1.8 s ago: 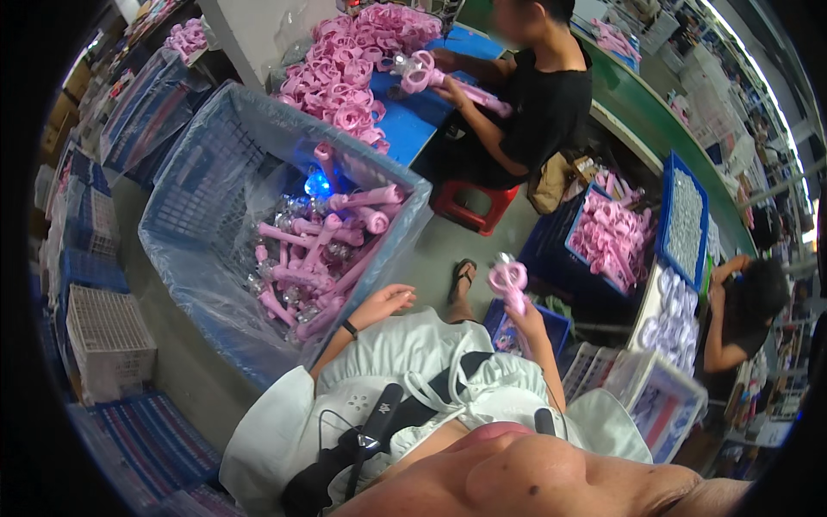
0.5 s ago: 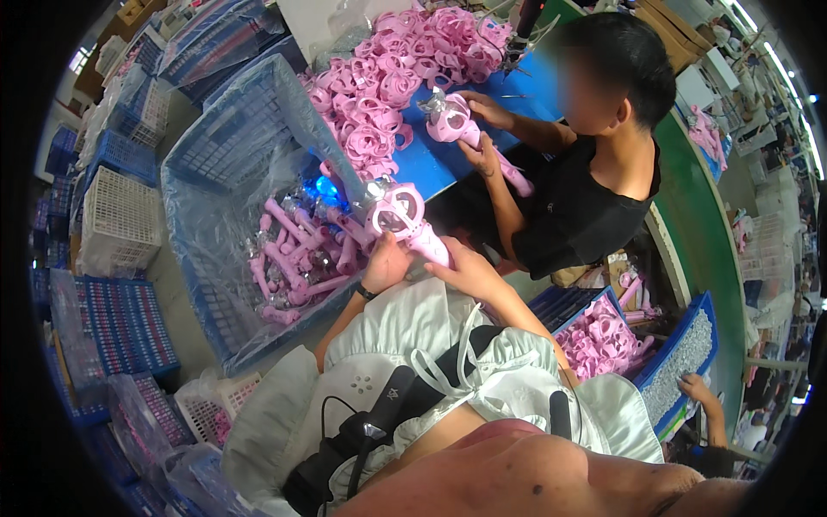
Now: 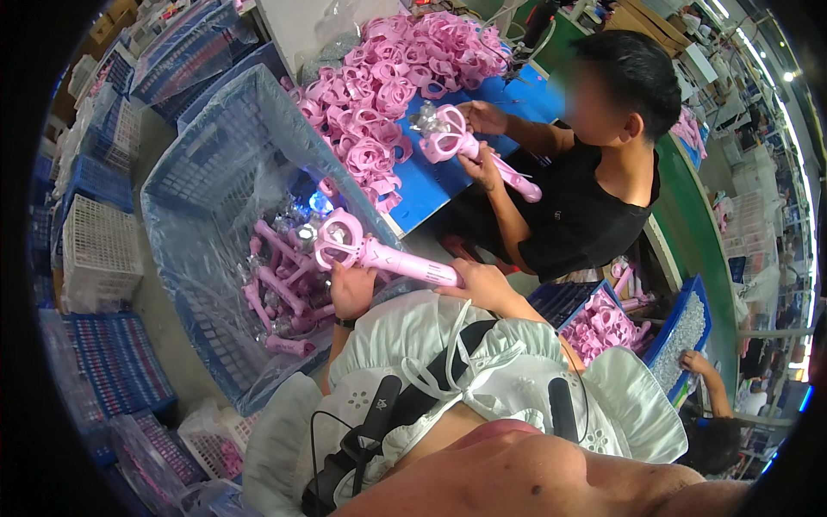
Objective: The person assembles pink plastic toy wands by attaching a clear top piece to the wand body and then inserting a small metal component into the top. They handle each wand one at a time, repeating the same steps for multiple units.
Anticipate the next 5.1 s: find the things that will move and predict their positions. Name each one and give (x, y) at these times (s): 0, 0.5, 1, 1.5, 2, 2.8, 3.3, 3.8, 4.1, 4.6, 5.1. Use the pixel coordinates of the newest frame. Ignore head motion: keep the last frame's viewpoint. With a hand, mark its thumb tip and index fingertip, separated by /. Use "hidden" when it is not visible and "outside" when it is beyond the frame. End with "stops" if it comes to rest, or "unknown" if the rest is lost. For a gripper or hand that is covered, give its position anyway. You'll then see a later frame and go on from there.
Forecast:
pink toy wand with clear top: (377, 256) (353, 269) (361, 258) stops
left hand: (331, 263)/(356, 238) (311, 285)/(332, 262) (317, 280)/(337, 253) (336, 266)/(351, 253) stops
right hand: (440, 294)/(453, 272) (417, 289)/(429, 266) (429, 268)/(439, 246) (434, 263)/(439, 245) (428, 265)/(434, 248) stops

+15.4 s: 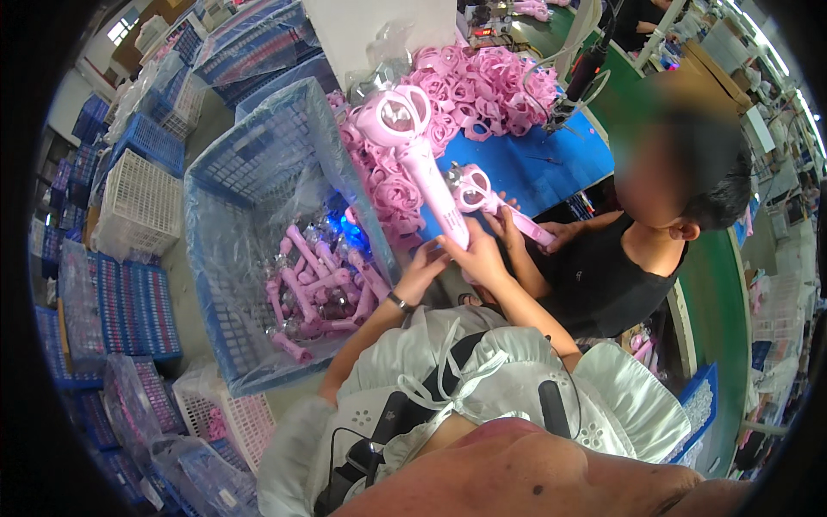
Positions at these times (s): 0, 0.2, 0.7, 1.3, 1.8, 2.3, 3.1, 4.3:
pink toy wand with clear top: (423, 168) (480, 149) (532, 192) (534, 202) stops
pink toy wand with clear top: (499, 208) (485, 197) (479, 171) (325, 217) (390, 212) (384, 221) (372, 231) (401, 222)
left hand: (442, 254)/(439, 238) (465, 210)/(450, 210) (436, 161)/(440, 160) (337, 171)/(352, 165) (415, 193)/(422, 184) (379, 197)/(407, 171) (362, 194)/(396, 169) (349, 167)/(410, 175)
right hand: (443, 241)/(455, 226) (488, 225)/(510, 207) (515, 255)/(528, 251) (479, 230)/(505, 199) (424, 272)/(431, 236) (422, 276)/(428, 239) (420, 278)/(426, 239) (392, 147)/(397, 106)

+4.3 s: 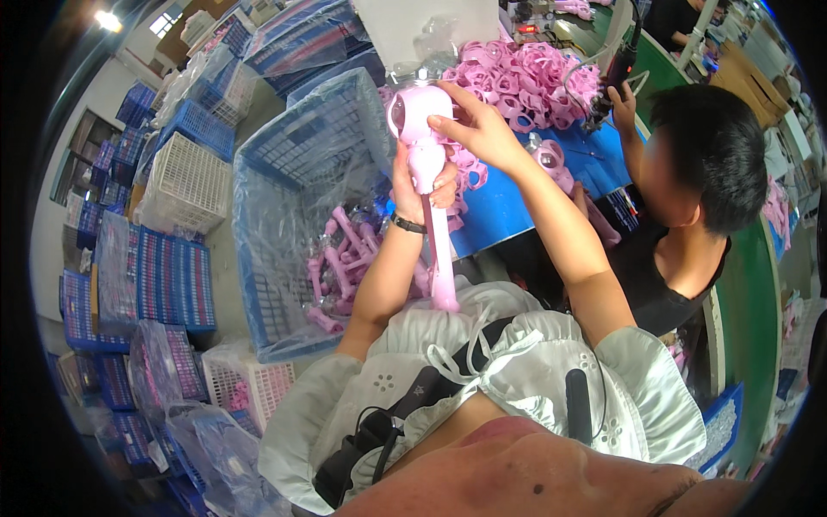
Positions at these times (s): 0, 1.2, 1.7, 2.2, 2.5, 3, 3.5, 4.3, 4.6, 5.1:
pink toy wand with clear top: (429, 174) (348, 244) (361, 232) (404, 210) (408, 211) (405, 217) (401, 222) (394, 168) (408, 171) (414, 173)
thin metal pick tool: (594, 160) (583, 151) (623, 173) (450, 210) (439, 206) (439, 205) (438, 208) (460, 213) (475, 218) (487, 219)
left hand: (392, 143)/(449, 152) (307, 224)/(343, 204) (324, 208)/(358, 192) (379, 176)/(413, 172) (388, 181)/(417, 174) (411, 197)/(404, 181) (413, 203)/(398, 188) (361, 161)/(405, 143) (408, 173)/(422, 155) (418, 180)/(429, 163)
right hand: (431, 123)/(438, 88) (541, 199)/(529, 193) (510, 210)/(509, 193) (470, 222)/(470, 216) (451, 220)/(456, 212) (450, 208)/(451, 215) (450, 212)/(450, 214) (424, 256)/(447, 237) (433, 259)/(457, 243) (440, 268)/(464, 247)

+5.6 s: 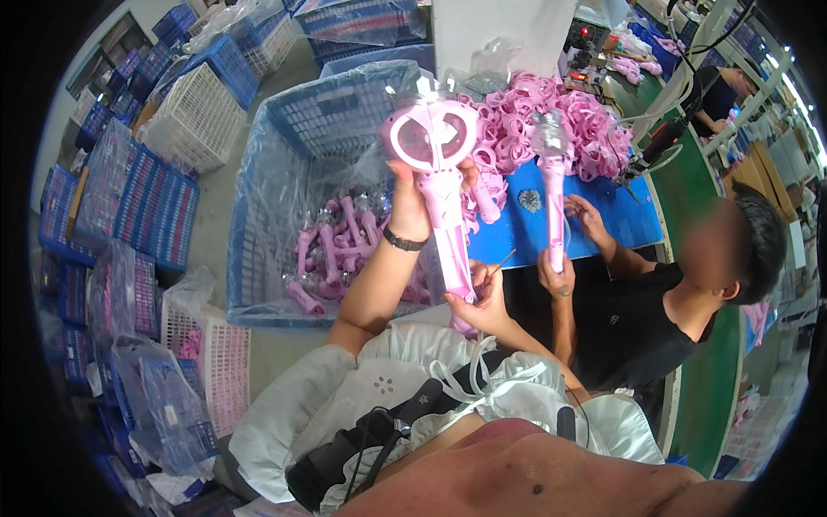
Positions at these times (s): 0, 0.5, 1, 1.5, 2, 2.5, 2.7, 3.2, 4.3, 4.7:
pink toy wand with clear top: (441, 196) (460, 196) (451, 190) (461, 194) (450, 190) (454, 194) (440, 193) (454, 192) (458, 196) (462, 195)
thin metal pick tool: (504, 261) (506, 259) (507, 255) (507, 254) (501, 252) (502, 252) (499, 254) (486, 243) (493, 252) (500, 255)
left hand: (386, 166)/(463, 148) (472, 210)/(476, 179) (412, 155)/(471, 150) (474, 201)/(477, 175) (410, 156)/(467, 150) (454, 192)/(469, 177) (385, 166)/(451, 142) (437, 148)/(414, 124) (438, 156)/(415, 131) (444, 166)/(414, 133)
right hand: (446, 294)/(476, 277) (448, 291)/(477, 276) (451, 289)/(478, 275) (451, 285)/(478, 272) (449, 289)/(474, 276) (450, 288)/(475, 276) (450, 292)/(476, 275) (460, 274)/(485, 264) (466, 279)/(490, 270) (471, 280)/(493, 275)

